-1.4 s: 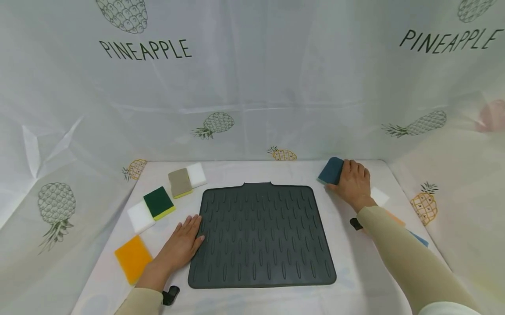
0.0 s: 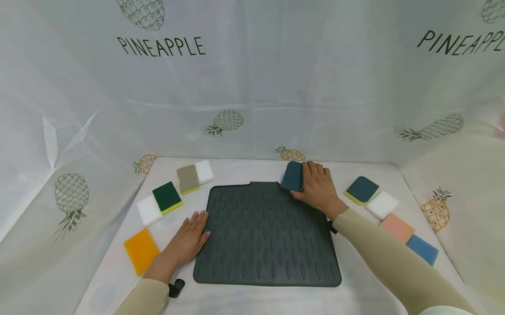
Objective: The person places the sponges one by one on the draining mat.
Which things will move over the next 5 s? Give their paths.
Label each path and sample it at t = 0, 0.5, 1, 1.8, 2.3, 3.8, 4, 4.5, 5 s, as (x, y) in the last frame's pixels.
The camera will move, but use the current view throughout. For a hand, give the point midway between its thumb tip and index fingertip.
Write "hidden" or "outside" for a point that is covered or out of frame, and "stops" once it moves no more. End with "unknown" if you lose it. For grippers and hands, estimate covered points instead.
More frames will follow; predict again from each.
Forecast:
dark blue and teal sponge: (294, 177) (254, 190) (224, 199) stops
right hand: (300, 179) (258, 191) (226, 200) (223, 201) (224, 199) (372, 190) (373, 190) (371, 194) (366, 189)

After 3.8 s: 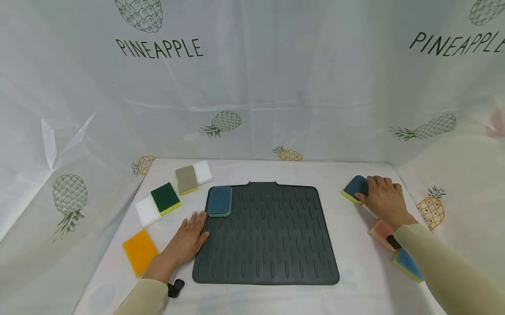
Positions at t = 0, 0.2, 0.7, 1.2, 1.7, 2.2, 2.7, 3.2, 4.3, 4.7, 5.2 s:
dark blue and yellow sponge: (357, 189) (357, 188) (357, 188) (351, 183) (332, 179) (315, 178) (297, 180) (279, 185) (250, 196) (245, 198) (242, 199)
right hand: (368, 188) (369, 189) (368, 193) (362, 188) (342, 181) (323, 181) (304, 183) (284, 187) (253, 197) (247, 199) (244, 200)

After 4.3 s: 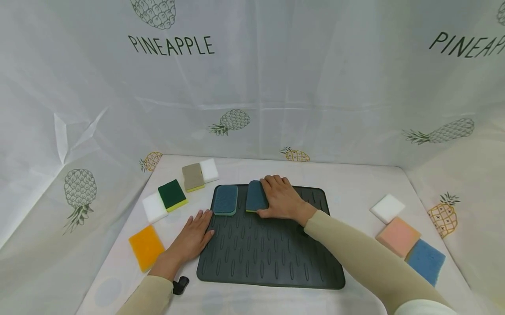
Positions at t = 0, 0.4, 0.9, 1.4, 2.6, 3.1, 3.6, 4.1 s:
right hand: (260, 197) (253, 199) (250, 199) (250, 200) (309, 193) (371, 201) (396, 212) (400, 216)

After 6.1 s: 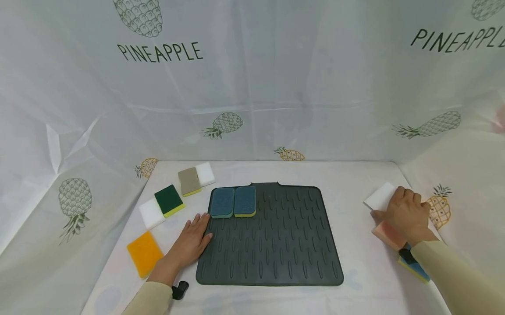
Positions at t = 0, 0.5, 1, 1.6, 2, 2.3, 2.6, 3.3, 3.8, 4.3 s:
white sponge: (381, 197) (363, 188) (330, 186) (293, 192) (276, 196) (268, 198) stops
right hand: (393, 208) (374, 197) (340, 189) (300, 193) (281, 197) (272, 200) (270, 201) (270, 201) (270, 201) (284, 202)

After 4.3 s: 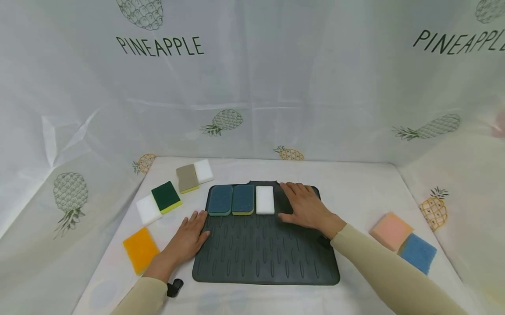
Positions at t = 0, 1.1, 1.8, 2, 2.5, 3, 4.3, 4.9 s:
pink sponge: (391, 231) hidden (389, 227) (388, 227) (388, 225) (383, 225) (308, 195) (289, 198)
right hand: (282, 201) (376, 220) (400, 238) (399, 237) (405, 232) (397, 237) (318, 199) (296, 198)

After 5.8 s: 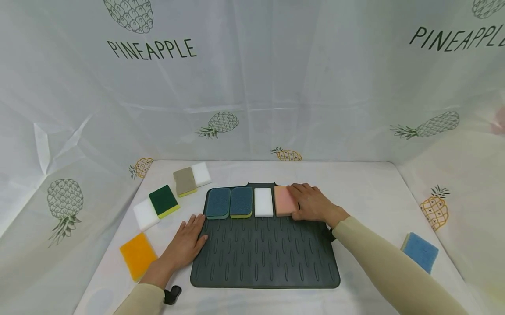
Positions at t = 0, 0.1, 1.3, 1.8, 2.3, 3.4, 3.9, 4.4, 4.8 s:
light blue and yellow sponge: (419, 252) (419, 252) (419, 252) (419, 252) (419, 252) (419, 278) (417, 282) (408, 265) (398, 250)
right hand: (292, 201) (292, 201) (311, 202) (362, 218) (419, 242) (419, 260) (421, 273) (412, 253) (400, 239)

